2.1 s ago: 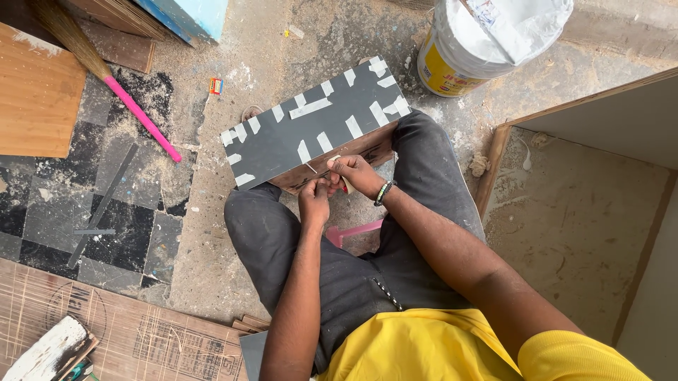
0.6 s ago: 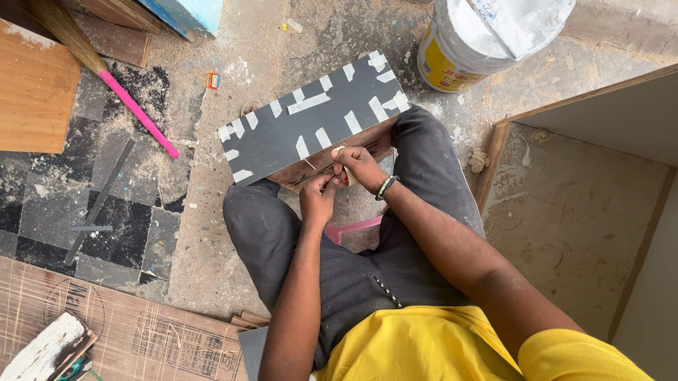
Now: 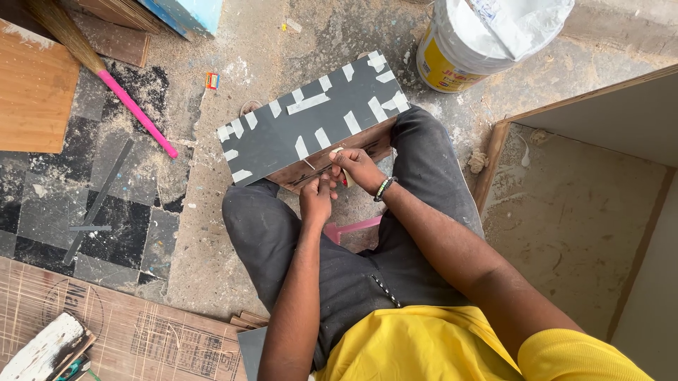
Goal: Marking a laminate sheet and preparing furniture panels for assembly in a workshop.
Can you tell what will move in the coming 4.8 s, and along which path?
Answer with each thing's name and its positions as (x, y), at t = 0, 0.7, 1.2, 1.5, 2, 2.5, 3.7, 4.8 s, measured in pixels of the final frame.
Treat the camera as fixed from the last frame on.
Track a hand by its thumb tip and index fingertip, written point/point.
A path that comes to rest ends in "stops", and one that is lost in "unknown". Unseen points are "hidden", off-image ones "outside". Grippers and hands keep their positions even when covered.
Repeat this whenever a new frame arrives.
masking tape roll with red core: (341, 167) (344, 166) (343, 166) (343, 167) (342, 168) (344, 171) (334, 179) (328, 169)
left hand: (328, 175)/(335, 187) (340, 179)/(338, 177) (315, 167)/(324, 176) (319, 171)/(319, 172) (313, 170)/(319, 168) (312, 169)/(307, 163) (334, 183)/(323, 167) (286, 166)/(295, 161)
right hand: (331, 156)/(336, 172) (333, 153)/(338, 171) (331, 155)/(336, 172) (331, 155)/(336, 172) (329, 157)/(335, 174) (330, 155)/(331, 168) (334, 163)/(324, 152) (326, 178)/(316, 162)

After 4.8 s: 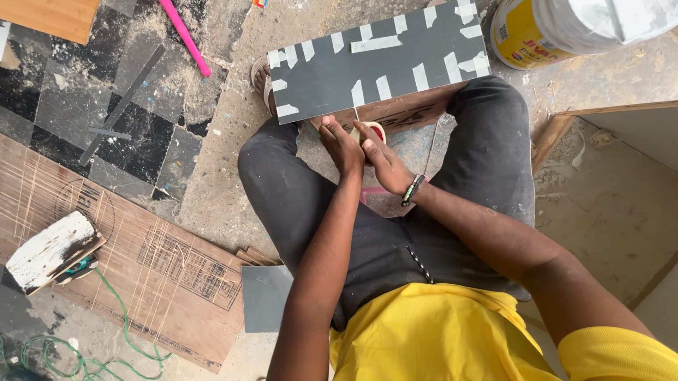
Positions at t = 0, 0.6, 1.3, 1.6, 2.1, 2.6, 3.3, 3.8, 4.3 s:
masking tape roll with red core: (371, 135) (367, 146) (373, 140) (410, 126) (399, 128) (387, 129) (368, 129) (355, 134) (353, 136)
left hand: (326, 121)/(332, 118) (292, 132)/(338, 113) (312, 142)/(346, 102) (360, 153)/(380, 131) (377, 163)/(402, 153) (399, 159)/(412, 156) (340, 133)/(333, 145) (364, 150)/(352, 135) (358, 145)/(351, 138)
right hand: (369, 144)/(359, 124) (372, 134)/(364, 126) (354, 140)/(363, 124) (376, 127)/(402, 105) (393, 122)/(404, 108) (399, 116)/(406, 104) (399, 118)/(373, 104) (369, 144)/(358, 115) (365, 144)/(358, 119)

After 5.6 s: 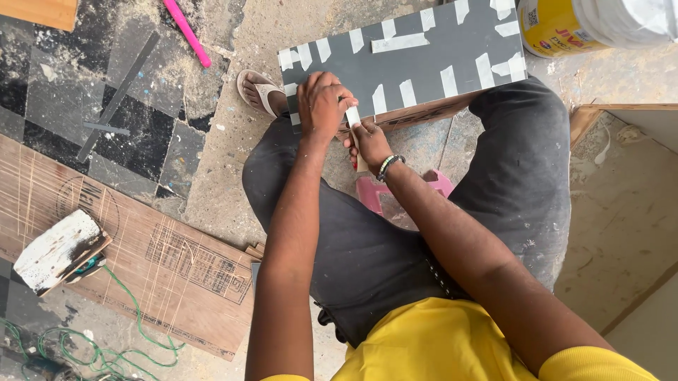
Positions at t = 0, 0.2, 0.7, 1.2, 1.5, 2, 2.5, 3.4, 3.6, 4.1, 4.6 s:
masking tape roll with red core: (359, 155) (357, 146) (355, 138) (351, 154) (360, 158) (357, 156) (343, 147) (329, 157) (331, 156) (331, 154) (327, 159)
left hand: (357, 103)/(348, 99) (359, 98)/(350, 94) (365, 114)/(355, 86) (359, 113)/(356, 88) (345, 114)/(352, 92) (335, 122)/(351, 96) (339, 140)/(320, 111) (328, 105)/(320, 102) (326, 102)/(307, 91) (327, 104)/(326, 130) (323, 103)/(311, 112)
right hand: (355, 124)/(347, 128) (358, 125)/(351, 126) (359, 115)/(357, 121) (363, 122)/(358, 125) (368, 133)/(354, 122) (357, 131)/(348, 124) (339, 166)/(345, 121) (335, 141)/(323, 139) (333, 141)/(325, 141) (335, 134)/(328, 146) (340, 131)/(328, 141)

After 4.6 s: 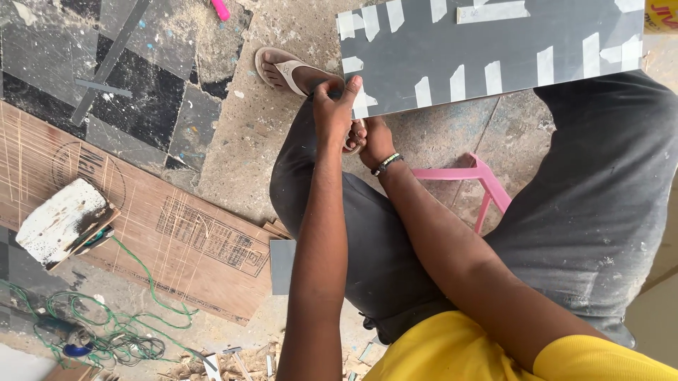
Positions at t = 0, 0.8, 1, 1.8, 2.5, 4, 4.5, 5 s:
plywood drawer with taped grey laminate front: (490, 43) (454, 52) (482, 67) stops
masking tape roll with red core: (354, 140) (395, 155) (391, 149) (381, 160) (385, 156) (382, 165) (399, 175) (390, 151)
left hand: (358, 78)/(339, 85) (352, 103)/(321, 80) (362, 118)/(334, 98) (390, 106)/(385, 102) (399, 136)/(393, 105) (394, 135)/(396, 115) (384, 134)/(392, 108) (379, 134)/(391, 105)
right hand: (370, 108)/(356, 120) (387, 160)/(386, 138) (385, 167)/(395, 123) (383, 131)/(376, 139) (388, 136)/(378, 142) (394, 141)/(384, 144) (405, 152)/(390, 140) (394, 125)/(386, 126)

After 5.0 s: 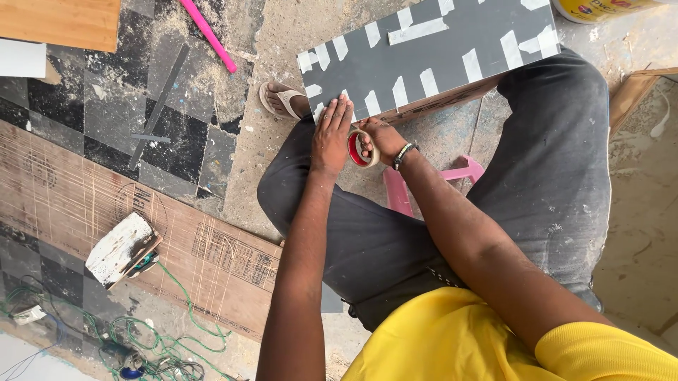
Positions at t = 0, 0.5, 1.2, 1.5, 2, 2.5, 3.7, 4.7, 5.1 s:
plywood drawer with taped grey laminate front: (427, 54) (413, 68) (417, 83) (414, 96) (393, 105) (391, 115) (340, 187) (177, 259) (104, 284)
masking tape roll with red core: (363, 148) (403, 150) (416, 152) (422, 160) (417, 140) (464, 120) hidden (125, 191) (76, 218)
left hand: (345, 129)/(349, 102) (351, 125)/(339, 110) (336, 131)/(333, 131) (340, 139)/(329, 141) (354, 130)/(327, 96) (389, 137)/(363, 106) (262, 255)/(267, 250) (242, 318)/(259, 319) (143, 339)/(156, 341)
right hand: (363, 124)/(357, 126) (395, 128)/(393, 126) (417, 120)/(409, 130) (414, 130)/(410, 145) (415, 124)/(410, 114) (457, 125)/(465, 89) (416, 87)/(421, 86) (130, 207)/(143, 205) (83, 232)/(94, 230)

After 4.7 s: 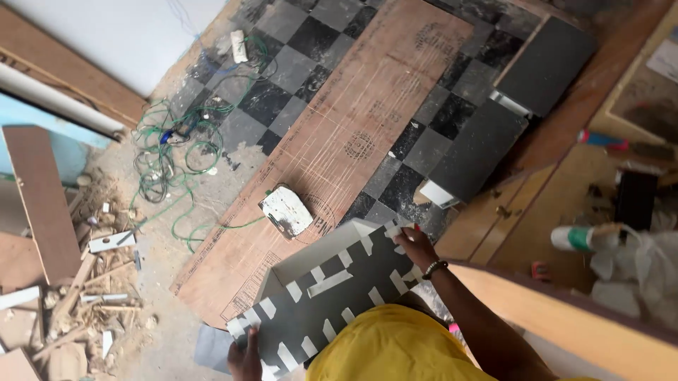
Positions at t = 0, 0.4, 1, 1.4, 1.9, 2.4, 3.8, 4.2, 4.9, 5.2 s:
plywood drawer with taped grey laminate front: (331, 296) (332, 218) (331, 145) (299, 140) (282, 128) (273, 113) outside stops
masking tape roll with red core: (416, 232) (403, 148) (387, 77) (348, 62) (340, 74) (336, 74) (367, 75) (413, 247) (530, 223) (565, 216)
left hand: (258, 332)/(254, 336) (257, 227)/(253, 227) (244, 121)/(245, 133) (223, 123)/(224, 135) (208, 103)/(207, 116) (205, 86)/(201, 96) (191, 73)/(173, 73) (362, 21)/(362, 19) (521, 105)/(518, 96) (561, 110)/(548, 106)
right hand: (397, 237)/(396, 239) (385, 155)/(384, 156) (372, 80)/(371, 84) (332, 64)/(332, 70) (317, 71)/(317, 76) (311, 65)/(318, 75) (352, 77)/(351, 80) (412, 227)/(404, 232) (472, 218)/(471, 217) (556, 193)/(559, 199)

